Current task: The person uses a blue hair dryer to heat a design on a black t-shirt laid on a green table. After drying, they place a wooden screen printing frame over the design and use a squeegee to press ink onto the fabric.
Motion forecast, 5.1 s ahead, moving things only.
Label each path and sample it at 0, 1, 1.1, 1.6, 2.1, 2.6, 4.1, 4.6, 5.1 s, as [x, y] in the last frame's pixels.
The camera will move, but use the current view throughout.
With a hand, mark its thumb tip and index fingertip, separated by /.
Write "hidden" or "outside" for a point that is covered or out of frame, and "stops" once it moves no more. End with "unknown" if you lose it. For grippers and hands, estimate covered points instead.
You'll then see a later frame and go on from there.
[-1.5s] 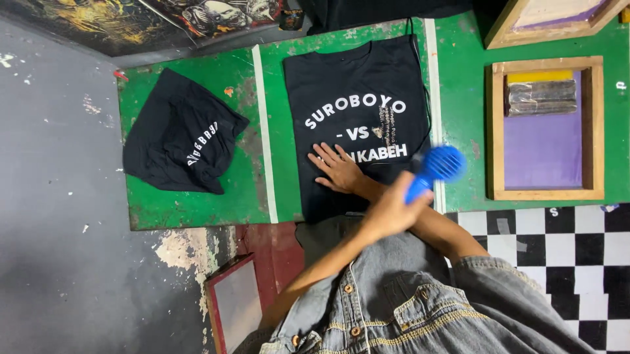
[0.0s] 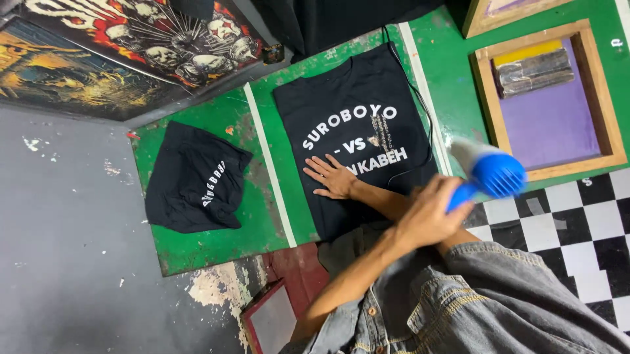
blue hair dryer: [489, 177] [299, 176] [337, 163] [343, 163] [212, 184] [415, 151] [339, 131] [226, 160] [428, 160]
left hand: [470, 206]/[460, 182] [314, 187]/[315, 188] [351, 177]/[348, 179] [348, 181]/[349, 178] [235, 190]/[238, 193] [415, 172]/[406, 177] [348, 152]/[347, 143] [246, 166]/[247, 169] [421, 182]/[415, 185]
right hand: [314, 192]/[304, 169] [356, 140]/[359, 114] [339, 142]/[339, 119] [318, 149]/[318, 126] [377, 133]/[390, 110] [298, 153]/[296, 130] [330, 140]/[332, 118] [375, 137]/[389, 113] [299, 168]/[298, 144]

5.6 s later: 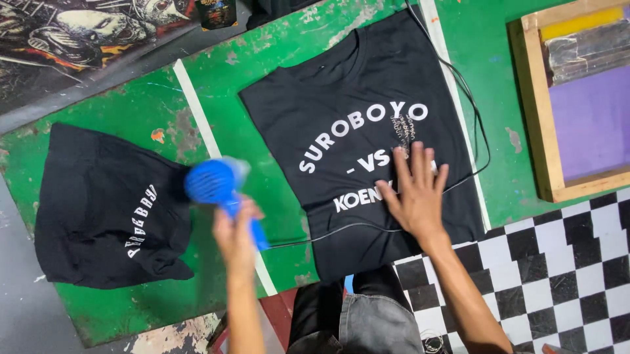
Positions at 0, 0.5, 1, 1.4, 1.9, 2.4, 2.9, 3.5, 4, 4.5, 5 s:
blue hair dryer: [219, 187] [253, 200] [345, 204] [170, 248] [439, 210] [196, 225] [358, 189] [280, 179] [204, 206] [422, 178] [137, 206]
black t-shirt with SUROBOYO print: [374, 160] [353, 149] [335, 147] [330, 147] [336, 147] [336, 147] [337, 146] [359, 142] [347, 147] stops
left hand: [250, 205]/[248, 203] [280, 224]/[281, 217] [363, 235]/[361, 229] [207, 248]/[212, 250] [440, 250]/[430, 238] [226, 226]/[231, 230] [382, 220]/[368, 208] [308, 214]/[304, 205] [243, 223]/[238, 218] [422, 222]/[414, 205] [176, 207]/[177, 206]
right hand: [376, 186]/[393, 150] [314, 200]/[317, 158] [339, 190]/[349, 150] [384, 199]/[400, 160] [287, 229]/[287, 188] [394, 184]/[406, 150] [294, 209]/[297, 171] [332, 178]/[328, 144] [301, 193]/[295, 159] [283, 163]/[282, 126] [389, 125]/[406, 89]

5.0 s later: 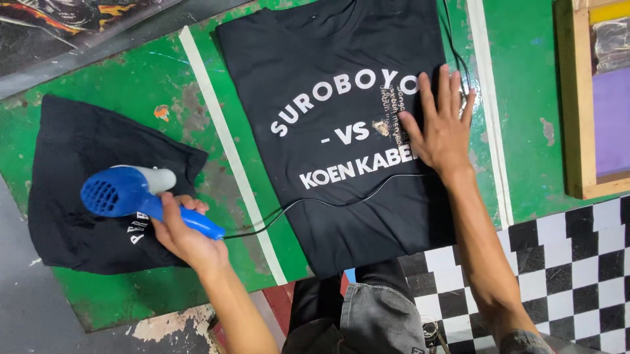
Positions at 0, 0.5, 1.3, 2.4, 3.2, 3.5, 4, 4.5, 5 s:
blue hair dryer: [130, 195] [451, 125] [178, 187] [183, 192] [335, 180] [186, 202] [478, 227] [237, 187] [455, 177]
left hand: [172, 196]/[173, 194] [455, 181]/[450, 163] [214, 203]/[216, 197] [223, 207]/[220, 200] [360, 217]/[355, 207] [229, 214]/[225, 205] [478, 273]/[468, 254] [273, 215]/[271, 203] [454, 229]/[449, 213]
right hand: [399, 114]/[419, 75] [281, 151]/[277, 112] [387, 125]/[402, 86] [377, 181]/[388, 143] [353, 183]/[360, 142] [382, 178]/[396, 141] [278, 216]/[272, 181] [401, 168]/[413, 131] [302, 147]/[301, 109]

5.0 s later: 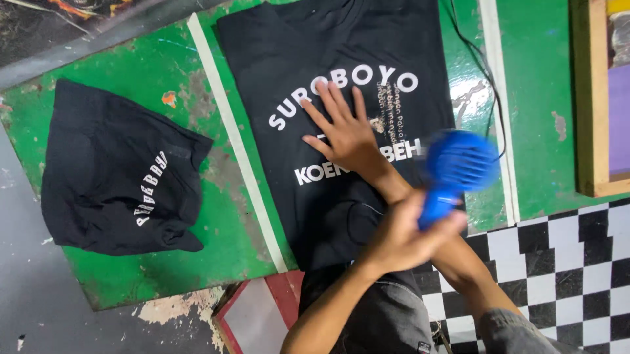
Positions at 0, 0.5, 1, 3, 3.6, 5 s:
blue hair dryer: [456, 169] [270, 132] [303, 154] [251, 114] [431, 167] [557, 238]
left hand: [453, 221]/[449, 205] [300, 166]/[296, 158] [333, 189]/[329, 184] [278, 148]/[275, 144] [437, 218]/[431, 218] [532, 281]/[501, 262]
right hand: [304, 137]/[303, 99] [322, 172]/[324, 134] [316, 174]/[324, 134] [339, 177]/[356, 141] [353, 107]/[375, 69] [355, 80]/[377, 42]

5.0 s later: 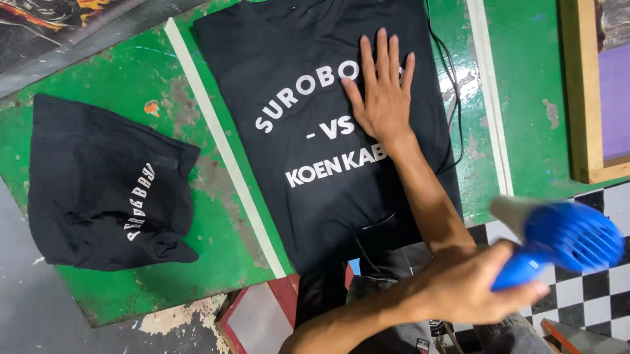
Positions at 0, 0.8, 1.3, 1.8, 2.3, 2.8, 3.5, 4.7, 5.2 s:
blue hair dryer: [556, 239] [179, 165] [572, 260] [155, 143] [425, 181] [350, 138] [405, 168] [297, 155] [516, 212]
left hand: [531, 286]/[500, 264] [217, 179]/[223, 179] [548, 315]/[524, 278] [203, 164]/[203, 160] [430, 227]/[418, 225] [361, 186]/[357, 178] [412, 211]/[404, 203] [326, 189]/[321, 186] [500, 263]/[475, 256]
right hand: [343, 81]/[364, 40] [376, 190]/[392, 154] [346, 65]/[367, 22] [367, 195]/[377, 159] [347, 125]/[361, 87] [344, 129]/[357, 89] [324, 131]/[334, 90] [322, 158]/[331, 119] [295, 86]/[304, 46]

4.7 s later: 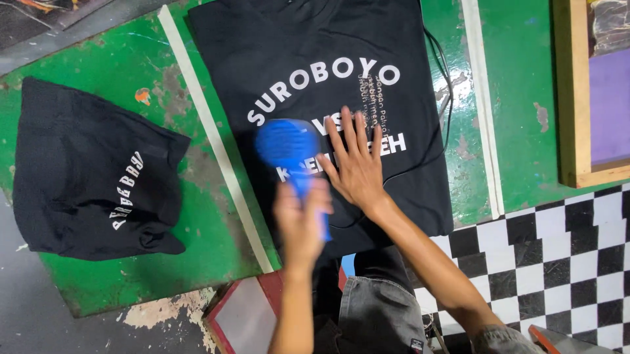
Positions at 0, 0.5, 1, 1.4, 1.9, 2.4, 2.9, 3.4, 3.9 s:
blue hair dryer: [290, 150] [504, 211] [148, 188] [338, 181] [402, 199] [120, 202] [507, 268] [197, 141] [314, 166]
left hand: [319, 185]/[313, 182] [488, 260]/[464, 254] [185, 199]/[188, 193] [352, 223]/[348, 211] [394, 249]/[390, 241] [183, 207]/[171, 205] [472, 319]/[461, 291] [241, 180]/[234, 164] [343, 205]/[336, 200]
right hand: [315, 155]/[325, 117] [290, 82]/[300, 42] [321, 185]/[328, 150] [292, 135]/[300, 96] [292, 123]/[302, 85] [309, 199]/[318, 164] [264, 106]/[274, 67] [292, 172]/[296, 138] [274, 153]/[280, 110]

